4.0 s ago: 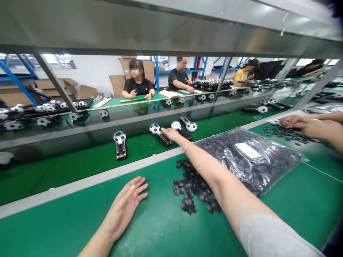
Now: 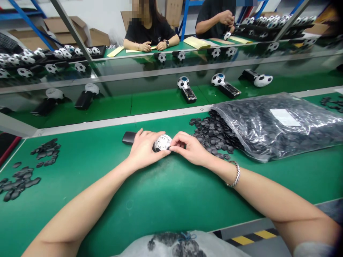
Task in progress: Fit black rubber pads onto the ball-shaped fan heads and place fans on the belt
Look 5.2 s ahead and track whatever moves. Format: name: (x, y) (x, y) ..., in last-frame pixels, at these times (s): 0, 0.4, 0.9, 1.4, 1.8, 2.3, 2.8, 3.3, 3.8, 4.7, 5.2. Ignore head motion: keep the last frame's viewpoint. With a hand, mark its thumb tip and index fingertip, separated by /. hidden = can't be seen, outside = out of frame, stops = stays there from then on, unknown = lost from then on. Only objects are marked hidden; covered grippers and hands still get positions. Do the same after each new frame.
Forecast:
soccer-ball fan with black handle: (155, 143) (157, 143) (161, 140) (163, 140) (163, 141) (164, 139) (167, 141) stops
left hand: (170, 153)/(166, 134) (169, 153)/(167, 135) (158, 157)/(170, 139) (156, 158)/(172, 143) (172, 161)/(174, 140) (170, 154)/(174, 143) (173, 159)/(173, 145) (158, 158)/(166, 140) (162, 159)/(166, 141) (166, 155)/(167, 141) (166, 156)/(166, 141)
right hand: (171, 147)/(172, 147) (169, 149)/(173, 146) (181, 146)/(179, 145) (178, 148)/(173, 147) (172, 152)/(172, 153) (168, 153)/(173, 150) (190, 124)/(190, 124) (189, 125)/(187, 126) (169, 153)/(168, 153) (167, 150)/(169, 152) (171, 151)/(167, 153)

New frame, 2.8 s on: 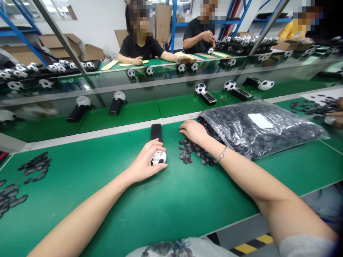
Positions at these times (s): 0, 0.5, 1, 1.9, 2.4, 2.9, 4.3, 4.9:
soccer-ball fan with black handle: (158, 148) (149, 149) (145, 152) (145, 151) (145, 150) (142, 153) (178, 94) (209, 96)
soccer-ball fan with black handle: (79, 109) (79, 109) (79, 109) (79, 109) (79, 109) (79, 109) (132, 99) (135, 151)
left hand: (165, 165)/(165, 151) (151, 165)/(158, 147) (155, 165)/(159, 148) (159, 161)/(159, 148) (159, 162)/(159, 148) (159, 162)/(160, 149) (135, 105)/(134, 108) (125, 152)/(128, 157)
right hand: (181, 130)/(181, 131) (180, 132)/(178, 133) (162, 159)/(161, 160) (160, 157)/(161, 158) (163, 157)/(160, 160) (157, 157)/(161, 152) (179, 103)/(186, 101) (185, 144)/(182, 143)

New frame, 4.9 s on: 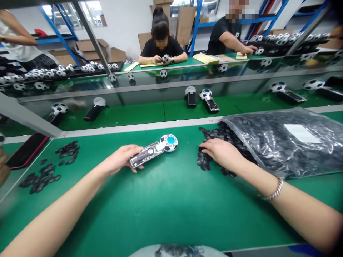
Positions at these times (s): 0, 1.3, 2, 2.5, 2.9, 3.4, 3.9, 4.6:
soccer-ball fan with black handle: (155, 150) (171, 158) (175, 155) (169, 152) stops
left hand: (144, 150)/(145, 155) (168, 168)/(168, 143) (174, 163)/(175, 145) (160, 156)/(176, 145) (158, 155)/(175, 145) (159, 158)/(176, 146) (176, 167)/(177, 145) (178, 167)/(177, 148)
right hand: (203, 149)/(200, 148) (181, 162)/(182, 162) (174, 162)/(179, 151) (207, 140)/(206, 142) (207, 141)/(204, 142) (202, 144)/(196, 144) (179, 162)/(179, 163) (187, 141)/(187, 137)

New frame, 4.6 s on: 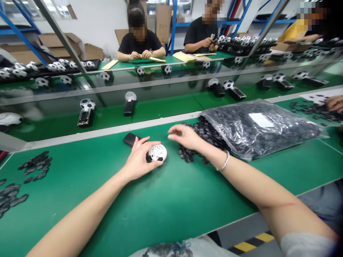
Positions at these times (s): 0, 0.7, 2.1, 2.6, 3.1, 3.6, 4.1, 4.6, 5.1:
soccer-ball fan with black handle: (151, 150) (151, 148) (153, 148) (156, 146) (153, 143) (149, 150) stops
left hand: (163, 163)/(161, 144) (154, 168)/(162, 151) (163, 164)/(165, 152) (165, 166)/(164, 153) (152, 162)/(156, 146) (149, 161)/(154, 143) (151, 160)/(155, 143) (156, 160)/(156, 144) (155, 160)/(157, 145)
right hand: (170, 136)/(171, 133) (175, 140)/(171, 140) (163, 158)/(164, 158) (181, 129)/(181, 128) (189, 130)/(185, 130) (160, 153)/(158, 154) (157, 155)/(155, 155) (157, 155)/(156, 157) (153, 154)/(153, 156)

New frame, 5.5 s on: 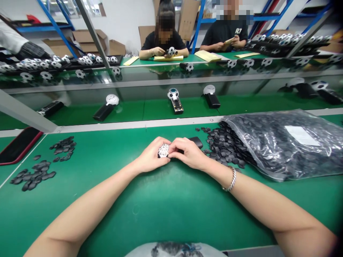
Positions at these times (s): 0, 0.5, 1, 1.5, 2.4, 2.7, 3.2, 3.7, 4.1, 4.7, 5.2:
soccer-ball fan with black handle: (168, 149) (158, 148) (141, 133) (168, 99) (250, 100) stops
soccer-ball fan with black handle: (107, 106) (107, 106) (107, 106) (125, 101) (163, 147) (172, 147) (174, 152) (173, 152) (171, 152) (171, 152) (174, 151)
left hand: (169, 158)/(174, 147) (166, 149)/(163, 140) (154, 144)/(152, 132) (135, 114)/(126, 103) (155, 160)/(154, 144) (167, 156)/(169, 135) (166, 156)/(174, 139) (166, 157)/(174, 139) (166, 157)/(174, 139) (173, 158)/(173, 139) (174, 158)/(171, 140)
right hand: (168, 155)/(170, 155) (178, 147)/(175, 139) (168, 139)/(165, 133) (173, 105)/(174, 109) (194, 156)/(191, 154) (198, 155)/(197, 155) (183, 153)/(180, 152) (181, 154)/(176, 155) (181, 156)/(177, 156) (175, 155)/(178, 154) (176, 155)/(175, 142)

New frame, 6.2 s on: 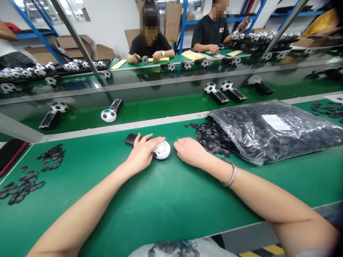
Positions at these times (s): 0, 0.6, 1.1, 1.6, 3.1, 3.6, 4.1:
left hand: (147, 151)/(164, 139) (168, 162)/(165, 138) (167, 158)/(165, 140) (166, 161)/(165, 141) (163, 160)/(165, 144) (166, 163)/(163, 144) (155, 164)/(160, 145)
right hand: (180, 148)/(179, 150) (168, 154)/(167, 155) (165, 155)/(169, 148) (186, 125)/(185, 125) (163, 153)/(161, 142) (194, 124)/(193, 126) (169, 147)/(165, 146)

